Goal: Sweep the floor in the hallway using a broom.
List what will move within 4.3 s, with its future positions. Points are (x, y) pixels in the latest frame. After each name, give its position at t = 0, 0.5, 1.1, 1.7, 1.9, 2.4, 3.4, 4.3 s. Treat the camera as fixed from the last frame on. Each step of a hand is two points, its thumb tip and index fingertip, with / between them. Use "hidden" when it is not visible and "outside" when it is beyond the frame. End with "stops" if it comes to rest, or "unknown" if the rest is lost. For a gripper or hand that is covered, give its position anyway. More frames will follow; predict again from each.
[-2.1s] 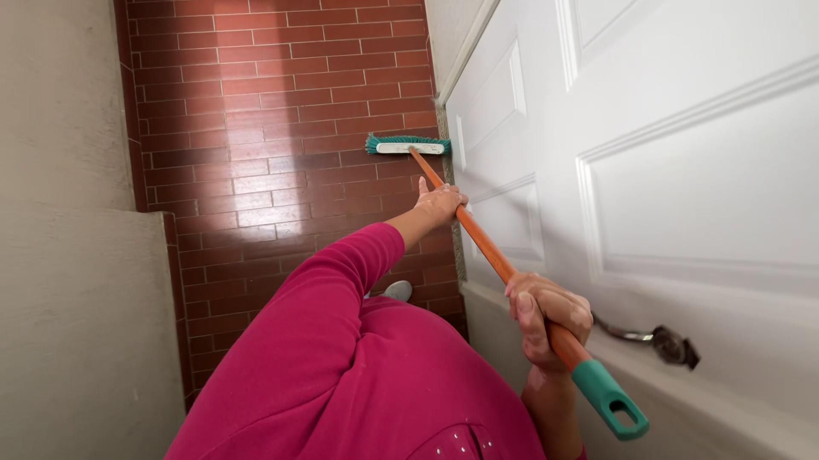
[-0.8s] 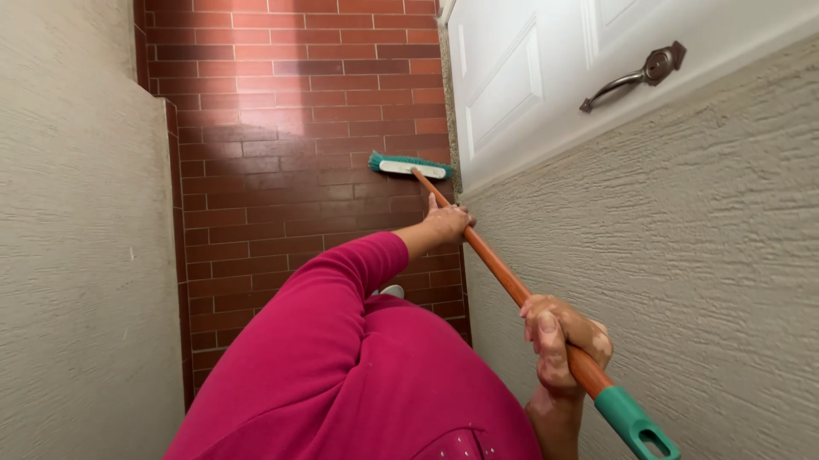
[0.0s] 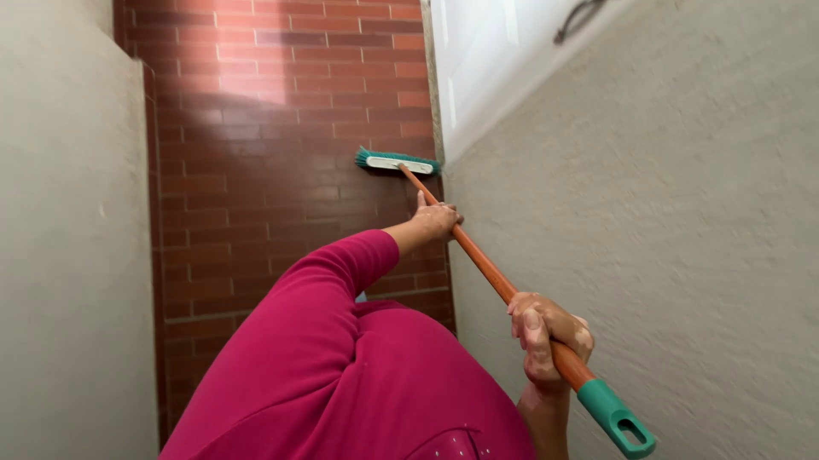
broom with orange handle and teal bristles: (461, 236) (465, 239) (454, 216) (454, 218) (457, 214) (466, 213) (442, 171) (455, 242)
left hand: (454, 237)/(458, 228) (463, 243)/(462, 236) (463, 205)/(453, 203) (449, 216)/(452, 204) (459, 206)/(451, 197) (464, 201)/(458, 196) (432, 166)/(445, 150) (466, 239)/(453, 241)
right hand: (534, 309)/(538, 348) (557, 307)/(556, 334) (504, 317)/(519, 333) (490, 287)/(501, 317) (513, 288)/(520, 319) (559, 333)/(561, 335) (461, 258)/(480, 282) (572, 350)/(585, 368)

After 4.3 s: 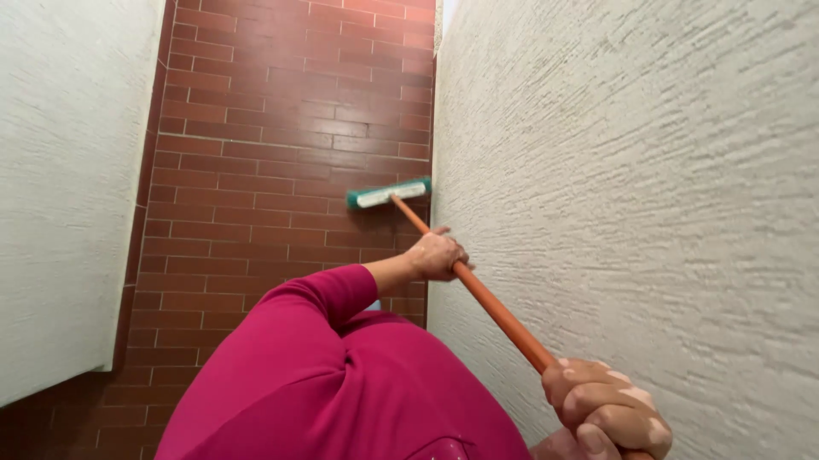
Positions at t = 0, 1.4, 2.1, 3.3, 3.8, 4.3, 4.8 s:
broom with orange handle and teal bristles: (466, 275) (476, 278) (459, 195) (454, 258) (453, 241) (445, 179) (456, 225)
left hand: (472, 270)/(458, 269) (482, 274)/(463, 272) (466, 194)/(452, 189) (456, 263)/(457, 250) (467, 230)/(451, 231) (436, 179)/(447, 175) (462, 237)/(456, 226)
right hand: (586, 408)/(596, 427) (553, 376)/(554, 384) (485, 254)/(496, 260) (517, 345)/(527, 374) (513, 378)/(531, 389) (441, 214)/(459, 224) (483, 280)/(500, 303)

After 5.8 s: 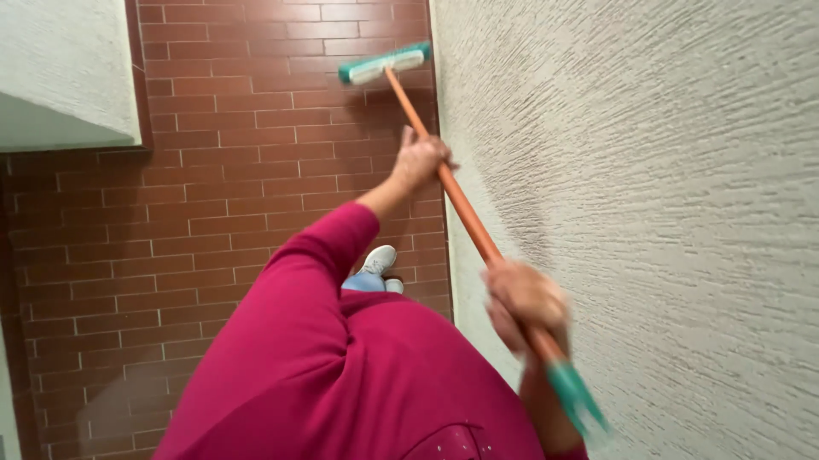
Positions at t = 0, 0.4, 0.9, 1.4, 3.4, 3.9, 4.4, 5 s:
broom with orange handle and teal bristles: (449, 181) (442, 200) (470, 208) (471, 231) (462, 145) (444, 126) (467, 148) (463, 177)
left hand: (456, 165)/(443, 161) (437, 186)/(445, 184) (471, 209)/(471, 198) (480, 230)/(471, 229) (455, 130)/(459, 128) (440, 120)/(451, 103) (463, 142)/(463, 125) (455, 153)/(464, 151)
right hand: (490, 297)/(501, 308) (455, 285)/(473, 298) (531, 307)/(559, 338) (547, 359)/(570, 375) (559, 263)/(563, 266) (444, 201)/(459, 214) (567, 302)/(563, 333) (557, 406)/(587, 420)

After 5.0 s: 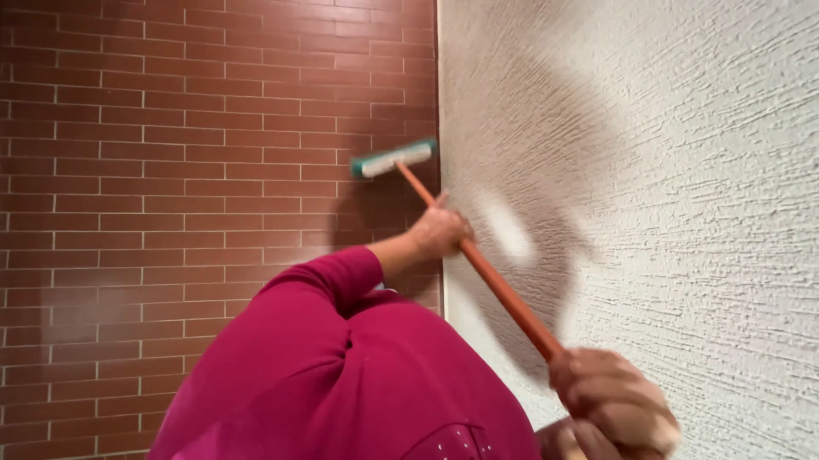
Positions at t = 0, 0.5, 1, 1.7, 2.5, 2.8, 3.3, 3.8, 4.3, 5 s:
broom with orange handle and teal bristles: (471, 252) (463, 190) (483, 223) (508, 279) (461, 175) (467, 208) (470, 237) (457, 187) (457, 185) (480, 262)
left hand: (463, 245)/(470, 244) (455, 186)/(461, 172) (489, 218)/(478, 215) (500, 266)/(500, 264) (452, 178)/(463, 164) (460, 210)/(467, 195) (472, 229)/(468, 224) (460, 181)/(456, 173) (468, 184)/(460, 174) (484, 249)/(475, 246)
right hand: (564, 413)/(591, 422) (474, 260)/(493, 280) (531, 317)/(548, 348) (646, 451)/outside (482, 236)/(496, 260) (533, 297)/(545, 333) (563, 378)/(575, 406) (484, 280)/(500, 296) (487, 254)/(503, 279) (573, 414)/(583, 432)

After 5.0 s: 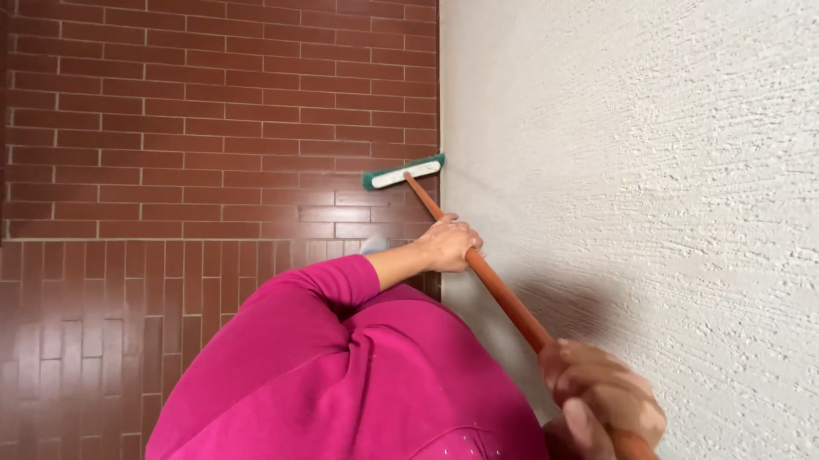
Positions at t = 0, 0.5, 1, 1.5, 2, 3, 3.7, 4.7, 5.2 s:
broom with orange handle and teal bristles: (479, 263) (450, 187) (450, 205) (459, 288) (448, 249) (476, 314) (452, 244) (467, 273) (464, 267)
left hand: (480, 258)/(471, 256) (448, 184)/(450, 175) (438, 201)/(450, 203) (451, 287)/(454, 278) (454, 237)/(442, 237) (477, 297)/(467, 290) (435, 237)/(450, 228) (470, 290)/(463, 284) (460, 290)/(458, 287)
right hand: (575, 389)/(586, 412) (460, 240)/(468, 249) (499, 276)/(508, 304) (557, 422)/(571, 457) (504, 393)/(517, 393) outside (461, 311)/(475, 323) (526, 328)/(539, 354) (507, 340)/(526, 349)

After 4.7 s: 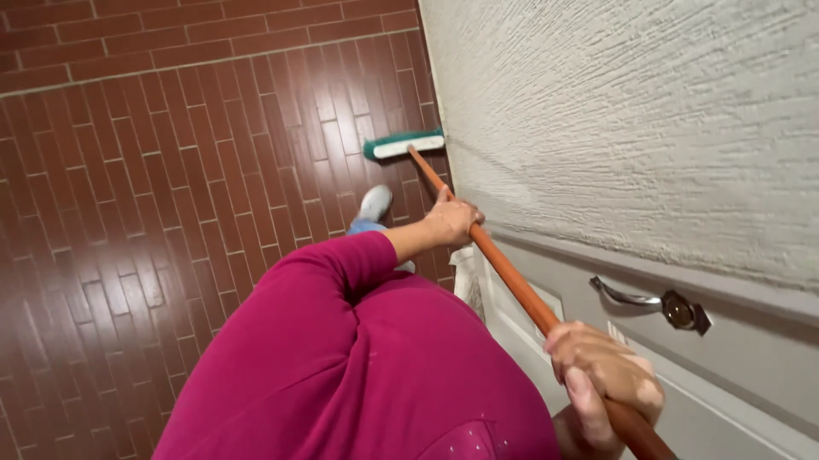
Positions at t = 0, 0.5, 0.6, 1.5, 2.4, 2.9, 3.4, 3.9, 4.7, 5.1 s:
broom with orange handle and teal bristles: (481, 238) (476, 223) (471, 218) (480, 227) (507, 273) (467, 276) (377, 377) outside outside outside
left hand: (485, 235)/(476, 226) (473, 234)/(470, 229) (479, 221)/(469, 221) (472, 230)/(483, 220) (501, 273)/(496, 272) (464, 246)/(457, 245) (382, 311)/(385, 301) (270, 380)/(264, 373) (195, 250)/(174, 252) (219, 242)/(190, 255)
right hand: (571, 374)/(588, 400) (542, 364)/(567, 373) (526, 340)/(555, 359) (551, 316)/(564, 330) (647, 368)/(652, 391) (612, 427)/(637, 443) outside outside outside outside

